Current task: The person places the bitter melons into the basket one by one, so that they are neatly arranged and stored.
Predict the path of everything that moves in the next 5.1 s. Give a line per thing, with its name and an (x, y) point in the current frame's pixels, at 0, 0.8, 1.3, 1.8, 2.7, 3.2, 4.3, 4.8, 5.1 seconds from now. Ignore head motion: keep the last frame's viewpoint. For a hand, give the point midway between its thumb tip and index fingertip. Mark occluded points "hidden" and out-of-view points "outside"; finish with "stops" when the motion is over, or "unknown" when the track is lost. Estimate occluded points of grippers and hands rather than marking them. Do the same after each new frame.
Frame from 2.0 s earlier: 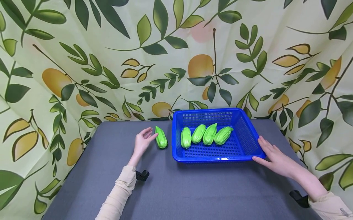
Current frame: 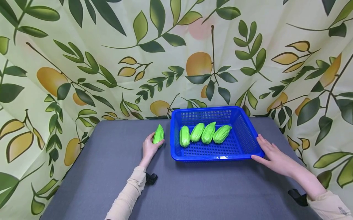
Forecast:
green bitter melon: (159, 136) (154, 125) (155, 121) (157, 114) (174, 108) (187, 106) (199, 103) (207, 106) (214, 106)
left hand: (160, 137) (155, 127) (156, 123) (157, 116) (176, 109) (190, 107) (202, 103) (210, 105) (217, 105)

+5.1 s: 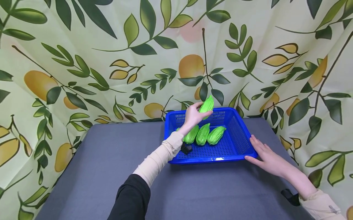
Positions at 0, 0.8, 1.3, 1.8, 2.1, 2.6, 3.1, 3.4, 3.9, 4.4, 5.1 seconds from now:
green bitter melon: (207, 108) (216, 113) (222, 115) (225, 118) (225, 117) (227, 123) (227, 125) (228, 127) (229, 128) (231, 133) (229, 137)
left hand: (210, 106) (221, 113) (226, 116) (230, 118) (229, 118) (231, 123) (232, 127) (232, 128) (232, 131) (232, 135) (232, 127)

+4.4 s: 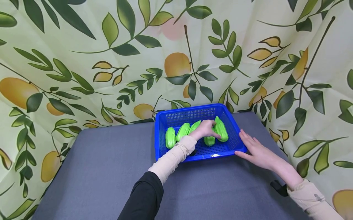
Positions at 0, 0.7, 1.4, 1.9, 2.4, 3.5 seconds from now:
left hand: (222, 131) (221, 124) (211, 115) (200, 114) (186, 112) (145, 121)

